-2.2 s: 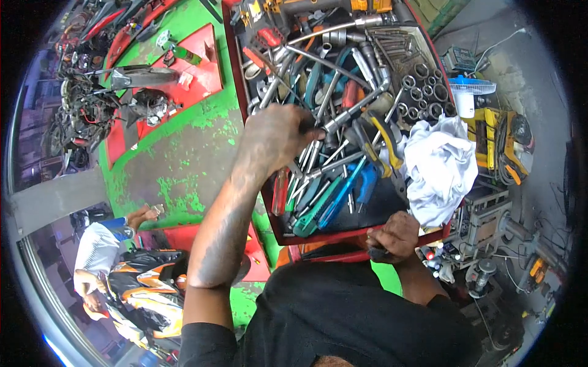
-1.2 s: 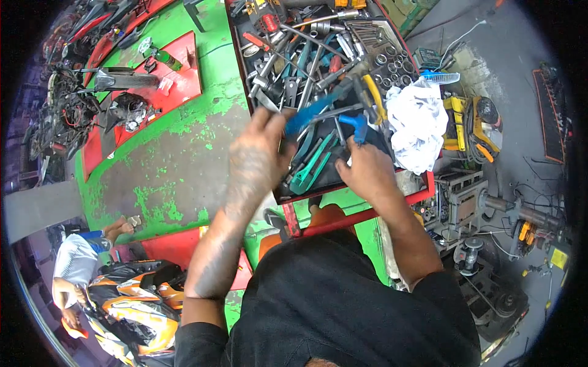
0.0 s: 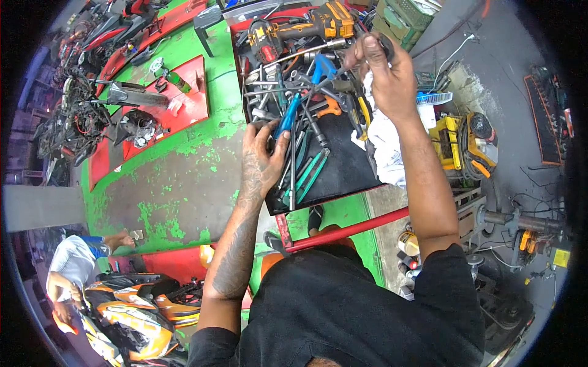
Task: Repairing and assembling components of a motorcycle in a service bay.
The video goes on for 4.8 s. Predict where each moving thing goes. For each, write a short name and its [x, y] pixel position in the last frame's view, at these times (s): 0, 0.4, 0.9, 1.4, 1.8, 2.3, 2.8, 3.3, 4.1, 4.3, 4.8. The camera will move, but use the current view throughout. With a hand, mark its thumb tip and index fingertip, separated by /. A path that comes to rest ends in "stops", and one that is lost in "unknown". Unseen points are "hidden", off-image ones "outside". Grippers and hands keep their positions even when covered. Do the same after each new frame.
ratchet wrench with extension bar: [317, 90] [317, 90] [301, 112] [334, 78] [419, 61] [372, 123] [320, 211] [458, 224] [355, 294] [350, 307] [329, 343]
blue T-handle hex key: [322, 69] [310, 83] [329, 108] [346, 101] [361, 175] hidden hidden hidden [296, 191] [296, 191] [310, 215]
blue-handled screwdriver: [288, 115] [280, 139] stops
long steel T-handle socket wrench: [333, 79] [325, 97] [357, 127] [366, 154] stops
small white rag: [384, 166] [371, 110] [428, 160] [411, 187] [398, 159] hidden hidden hidden hidden hidden hidden
left hand: [282, 135]/[272, 124] [235, 97]/[237, 90] [287, 123]/[286, 108] [311, 85]/[304, 74] [278, 85]/[273, 59] [243, 164]/[220, 142] [261, 247]/[231, 222] [180, 225]/[180, 219] [311, 258]/[307, 259] [299, 218]/[289, 220] [303, 234]/[297, 233]
right hand: [367, 40]/[358, 58] [392, 67]/[376, 85] [453, 129]/[433, 141] [398, 178]/[395, 177] [375, 151]/[380, 130] [331, 193]/[334, 176] [332, 236]/[332, 194] [453, 239]/[461, 231] [347, 306]/[355, 303] [345, 315]/[351, 313] [330, 273]/[333, 272]

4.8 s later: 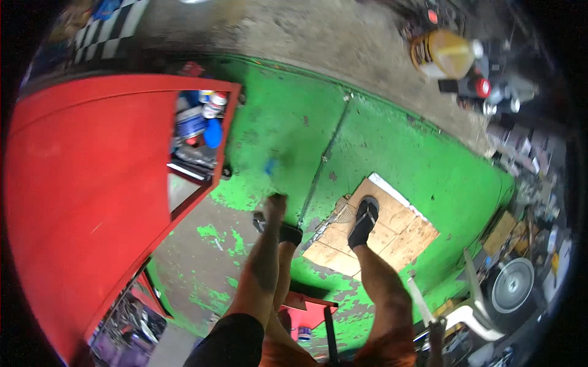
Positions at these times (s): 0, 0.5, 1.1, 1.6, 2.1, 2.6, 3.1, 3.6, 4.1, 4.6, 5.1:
ratchet wrench with extension bar: [435, 327] [455, 269] hidden hidden hidden hidden hidden hidden hidden outside outside
red tool cart drawer: hidden hidden hidden [62, 261] [67, 292] [65, 287] [65, 287] [68, 240] [83, 206] [83, 206] hidden
small chrome socket: hidden hidden hidden hidden [43, 257] [48, 227] [102, 311] [91, 277] hidden outside outside
right hand: [368, 206]/[372, 198] [454, 261]/[459, 250] unknown

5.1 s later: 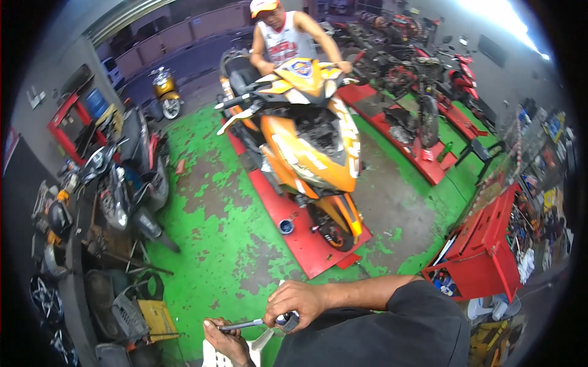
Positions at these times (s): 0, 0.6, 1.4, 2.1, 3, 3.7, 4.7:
ratchet wrench with extension bar: [257, 322] [174, 196] [234, 116] [293, 111] [290, 119] stops
small chrome socket: [221, 328] [152, 184] [242, 111] [298, 107] stops
small white rag: hidden hidden [244, 181] hidden [264, 134] [261, 128] hidden
left hand: [203, 322]/[218, 327] [152, 211]/[159, 207] [230, 114]/[230, 114] [292, 105]/[292, 114] [276, 109]/[287, 111] [275, 110]/[287, 113] [283, 109]/[288, 113]
right hand: [283, 331]/[272, 325] [188, 214]/[182, 203] [252, 167]/[253, 168] [251, 166]/[251, 169] [261, 131]/[264, 134] [260, 125]/[260, 128] [261, 126]/[265, 131]

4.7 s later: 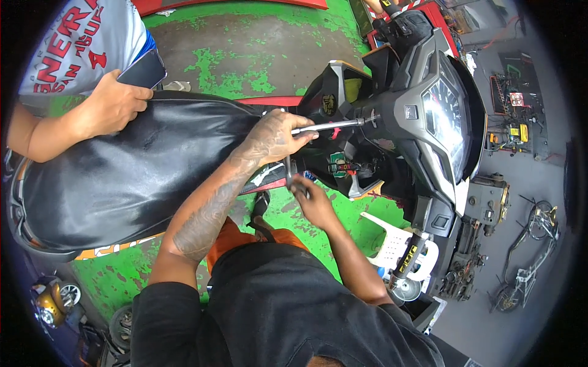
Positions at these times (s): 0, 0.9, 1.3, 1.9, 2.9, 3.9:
ratchet wrench with extension bar: [312, 128] [315, 123] [317, 125] [297, 123] [316, 125] [301, 136]
small white rag: hidden [328, 195] [323, 164] [323, 155] [326, 158] [329, 162]
left hand: [315, 137]/[310, 129] [317, 120]/[309, 118] [313, 120]/[304, 125] [298, 97]/[309, 116] [310, 113]/[306, 115] [301, 133]/[297, 131]
right hand: [290, 189]/[290, 181] [343, 156]/[330, 149] [351, 124]/[338, 110] [352, 117]/[340, 111] [353, 119]/[342, 113] [349, 119]/[338, 115]

